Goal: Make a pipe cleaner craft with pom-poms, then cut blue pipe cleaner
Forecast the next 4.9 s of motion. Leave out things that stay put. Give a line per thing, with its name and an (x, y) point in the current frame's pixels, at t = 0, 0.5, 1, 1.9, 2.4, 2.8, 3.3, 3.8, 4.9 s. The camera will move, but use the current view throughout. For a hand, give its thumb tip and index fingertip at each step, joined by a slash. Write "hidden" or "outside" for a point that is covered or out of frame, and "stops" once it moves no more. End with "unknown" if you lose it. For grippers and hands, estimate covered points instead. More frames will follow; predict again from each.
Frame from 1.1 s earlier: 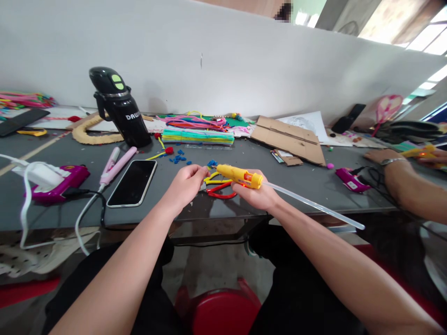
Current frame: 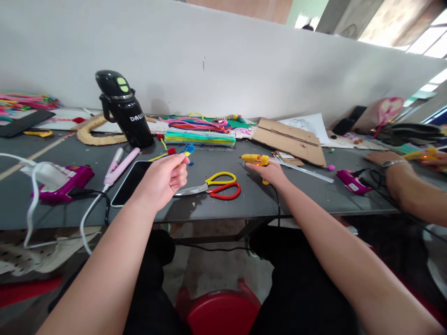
blue pipe cleaner flower with yellow stem: (189, 151) (177, 148) (173, 149) (173, 151) (184, 153) (206, 160) (209, 160) (210, 163) (212, 165)
small blue pipe cleaner piece: hidden hidden hidden hidden (201, 167) (206, 169) (212, 168) (216, 165) hidden
left hand: (188, 157)/(187, 164) (176, 154)/(177, 161) (175, 154)/(175, 161) (174, 154)/(174, 161) (187, 157)/(189, 165) (209, 167)/(204, 173) (212, 167)/(209, 174) (207, 166)/(210, 173) (210, 169)/(211, 175)
right hand: (248, 165)/(254, 168) (257, 176)/(265, 175) (209, 172)/(208, 172) (194, 158)/(193, 158) (200, 168)/(202, 168) (207, 172)/(207, 171) (212, 170)/(215, 176) (218, 164)/(219, 167) (218, 163)/(221, 167)

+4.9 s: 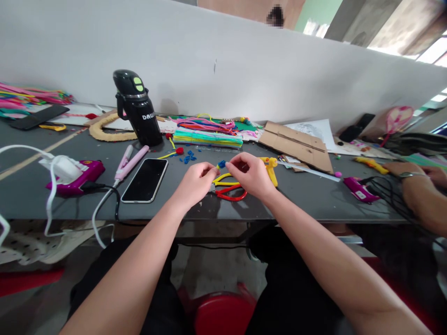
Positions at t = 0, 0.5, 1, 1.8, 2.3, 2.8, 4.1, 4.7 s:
blue pipe cleaner flower with yellow stem: (221, 166) (223, 170) (226, 169) (195, 160) (174, 149) (169, 144) (216, 159) (227, 161)
small blue pipe cleaner piece: hidden hidden hidden hidden hidden (189, 153) (218, 164) (230, 165)
left hand: (220, 169)/(220, 175) (223, 172)/(222, 179) (223, 173)/(223, 180) (192, 164)/(194, 172) (174, 157)/(176, 161) (170, 152)/(173, 155) (221, 166)/(213, 174) (233, 169)/(229, 174)
right hand: (228, 164)/(230, 168) (224, 167)/(223, 163) (228, 161)/(226, 165) (216, 158)/(222, 169) (198, 150)/(198, 149) (190, 151)/(191, 152) (220, 167)/(220, 170) (234, 168)/(232, 173)

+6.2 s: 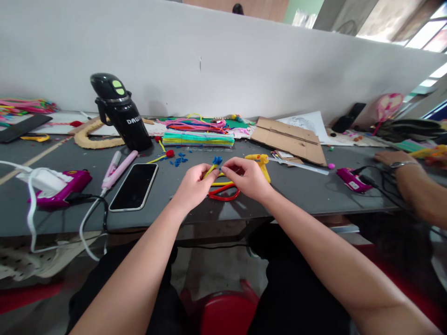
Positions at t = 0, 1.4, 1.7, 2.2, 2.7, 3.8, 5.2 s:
blue pipe cleaner flower with yellow stem: (217, 163) (221, 169) (220, 171) (220, 172) (222, 171) (219, 176) (221, 175)
left hand: (222, 171)/(220, 175) (221, 171)/(219, 180) (222, 173)/(219, 182) (220, 174)/(219, 182) (220, 174)/(218, 183) (219, 178)/(219, 184) (220, 178)/(212, 188)
right hand: (224, 170)/(222, 173) (227, 166)/(228, 164) (222, 171)/(220, 161) (220, 170)/(220, 167) (225, 162)/(221, 165) (223, 175)/(221, 174) (220, 164)/(233, 180)

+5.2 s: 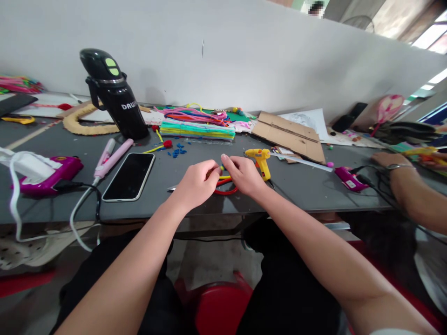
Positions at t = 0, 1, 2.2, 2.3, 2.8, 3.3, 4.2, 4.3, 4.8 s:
blue pipe cleaner flower with yellow stem: (222, 167) (208, 169) (210, 180) (211, 180) (209, 183) (209, 184) stops
left hand: (221, 170)/(212, 181) (205, 174)/(205, 179) (208, 184)/(202, 196) (208, 184)/(202, 196) (208, 186)/(208, 191) (210, 187)/(206, 195) (204, 187)/(204, 194) stops
right hand: (222, 156)/(234, 174) (240, 160)/(239, 174) (212, 190)/(214, 168) (212, 190)/(213, 167) (213, 192)/(210, 179) (213, 195)/(212, 185) (215, 192)/(212, 184) (215, 194)/(211, 182) (214, 201)/(211, 185)

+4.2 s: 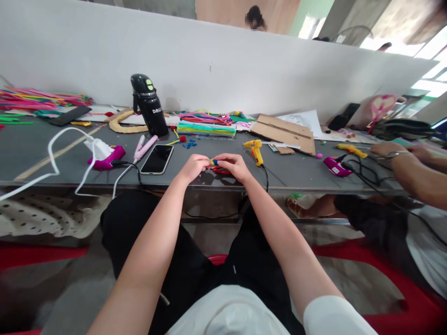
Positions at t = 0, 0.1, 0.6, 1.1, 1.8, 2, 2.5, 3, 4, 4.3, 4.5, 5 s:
yellow hot glue gun: (255, 148) (255, 148) (255, 148) (255, 148) (255, 148) (255, 148) (255, 148) (255, 148) (255, 148) (255, 146) (253, 145) (239, 153)
blue pipe cleaner flower with yellow stem: (214, 163) (213, 163) (214, 163) (213, 162) (212, 164) (211, 163) (211, 163) (212, 161) (207, 161) (206, 162) (209, 159) (208, 156)
right hand: (217, 164)/(215, 161) (217, 165)/(215, 159) (216, 170)/(214, 162) (214, 169)/(213, 158) (214, 170)/(212, 161) (216, 165)/(214, 160) (214, 164)/(215, 162) (216, 159)/(218, 160) (234, 156)/(233, 159) (255, 151)/(262, 151) (248, 154)/(253, 153) (230, 158)/(234, 162)

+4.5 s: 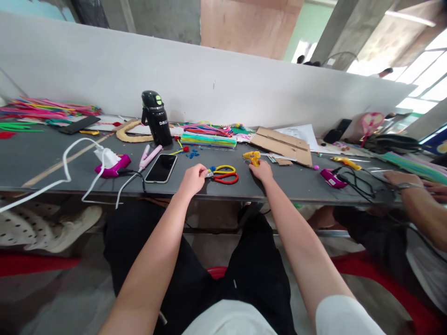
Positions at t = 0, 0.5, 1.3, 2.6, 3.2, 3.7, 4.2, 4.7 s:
yellow hot glue gun: (254, 157) (240, 165) (234, 167) (232, 169) (232, 168) (255, 161) stops
right hand: (248, 165)/(253, 164) (232, 169)/(235, 173) (230, 175)/(231, 176) (230, 176)/(225, 168) (230, 176)/(225, 169) (247, 165)/(252, 166) (255, 171)/(263, 170) (227, 169)/(226, 168)

